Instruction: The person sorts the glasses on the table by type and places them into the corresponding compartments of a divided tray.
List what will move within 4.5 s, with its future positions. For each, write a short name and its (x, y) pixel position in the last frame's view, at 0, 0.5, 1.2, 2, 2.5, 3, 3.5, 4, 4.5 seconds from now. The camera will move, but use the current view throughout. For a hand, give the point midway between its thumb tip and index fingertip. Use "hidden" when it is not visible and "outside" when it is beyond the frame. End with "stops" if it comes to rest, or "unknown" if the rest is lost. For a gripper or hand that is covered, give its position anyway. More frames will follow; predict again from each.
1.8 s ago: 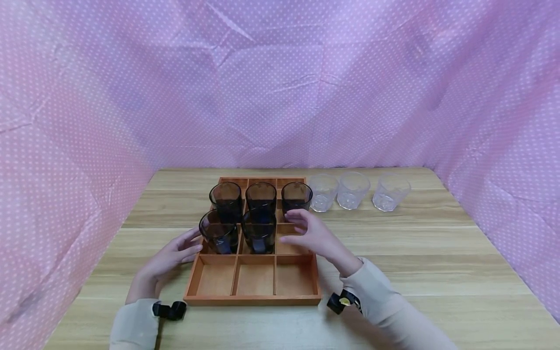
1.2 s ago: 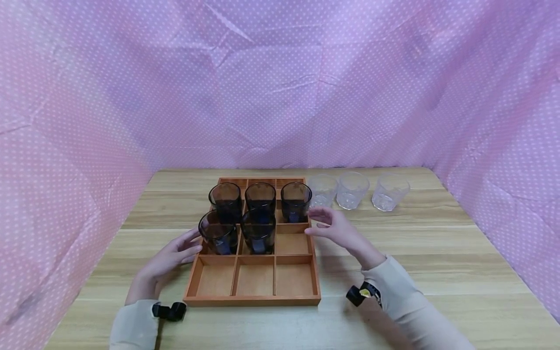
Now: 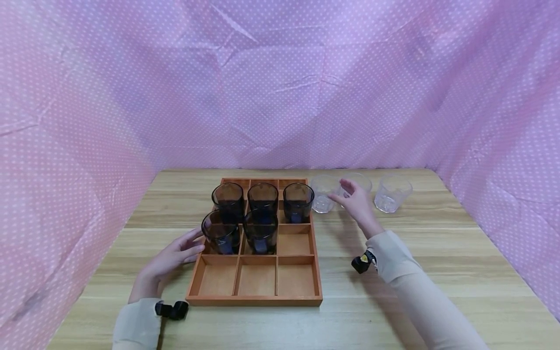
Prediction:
clear plastic cup: (324, 194) (324, 194) (325, 195) (325, 196) (330, 204) (334, 214) (337, 228) (338, 247) (315, 258)
right hand: (335, 187) (332, 186) (331, 188) (330, 190) (335, 198) (342, 209) (345, 223) (345, 245) (320, 258)

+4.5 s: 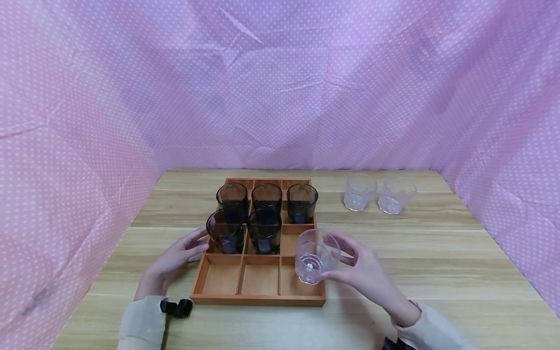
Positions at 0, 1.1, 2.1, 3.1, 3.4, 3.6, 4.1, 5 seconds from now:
clear plastic cup: (316, 256) (255, 263) (217, 260) (217, 266) (217, 267) (217, 266) (216, 266) (222, 276)
right hand: (322, 256) (259, 262) (218, 258) (218, 267) (218, 267) (217, 267) (224, 267) (266, 267)

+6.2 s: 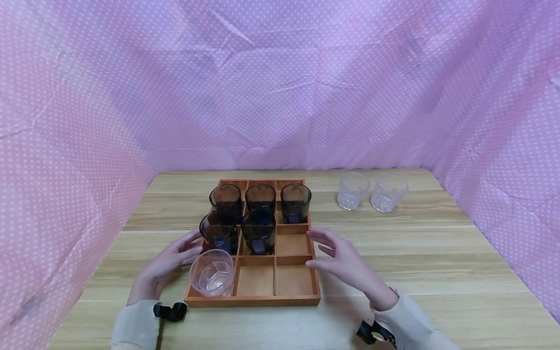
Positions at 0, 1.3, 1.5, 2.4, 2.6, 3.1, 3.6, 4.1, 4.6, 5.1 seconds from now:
clear plastic cup: (352, 192) (352, 192) (352, 192) (351, 189) (351, 189) (350, 189) (346, 195) (343, 201) (339, 211) (335, 218)
right hand: (306, 248) (360, 218) (362, 207) (360, 187) (359, 185) (355, 185) (351, 190) (349, 197) (344, 208) (341, 216)

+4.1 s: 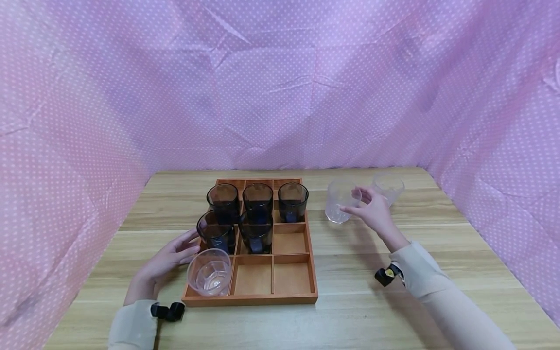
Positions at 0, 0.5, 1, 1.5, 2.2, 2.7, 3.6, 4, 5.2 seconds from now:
clear plastic cup: (342, 202) (340, 212) (337, 219) (326, 233) (290, 247) (268, 255) (254, 263) (254, 265) (253, 270)
right hand: (349, 198) (346, 209) (344, 217) (333, 231) (294, 246) (272, 253) (257, 261) (257, 263) (255, 272)

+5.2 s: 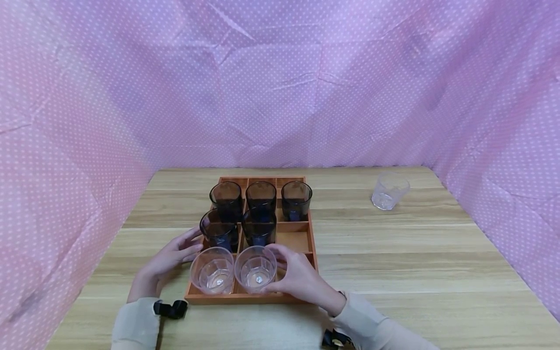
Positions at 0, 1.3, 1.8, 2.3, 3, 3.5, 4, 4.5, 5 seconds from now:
right hand: (259, 272) (295, 257) (318, 250) (339, 248) (360, 250) (383, 235) (394, 222) (400, 208) (400, 198)

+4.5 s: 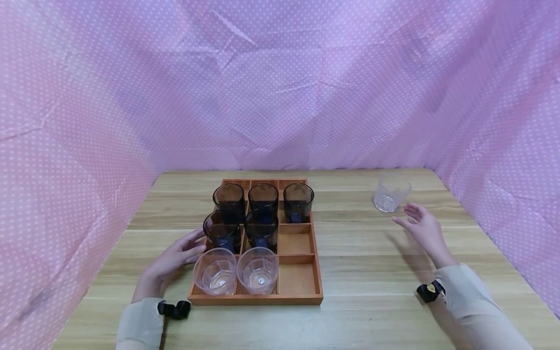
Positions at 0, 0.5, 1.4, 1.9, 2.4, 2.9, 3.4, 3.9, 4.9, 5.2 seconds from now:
clear plastic cup: (391, 194) (391, 194) (390, 193) (389, 196) (387, 203) (375, 212) (361, 223) (347, 234) (306, 254) (302, 260)
right hand: (402, 210) (402, 200) (400, 186) (400, 190) (398, 199) (387, 210) (371, 224) (357, 235) (314, 255) (308, 260)

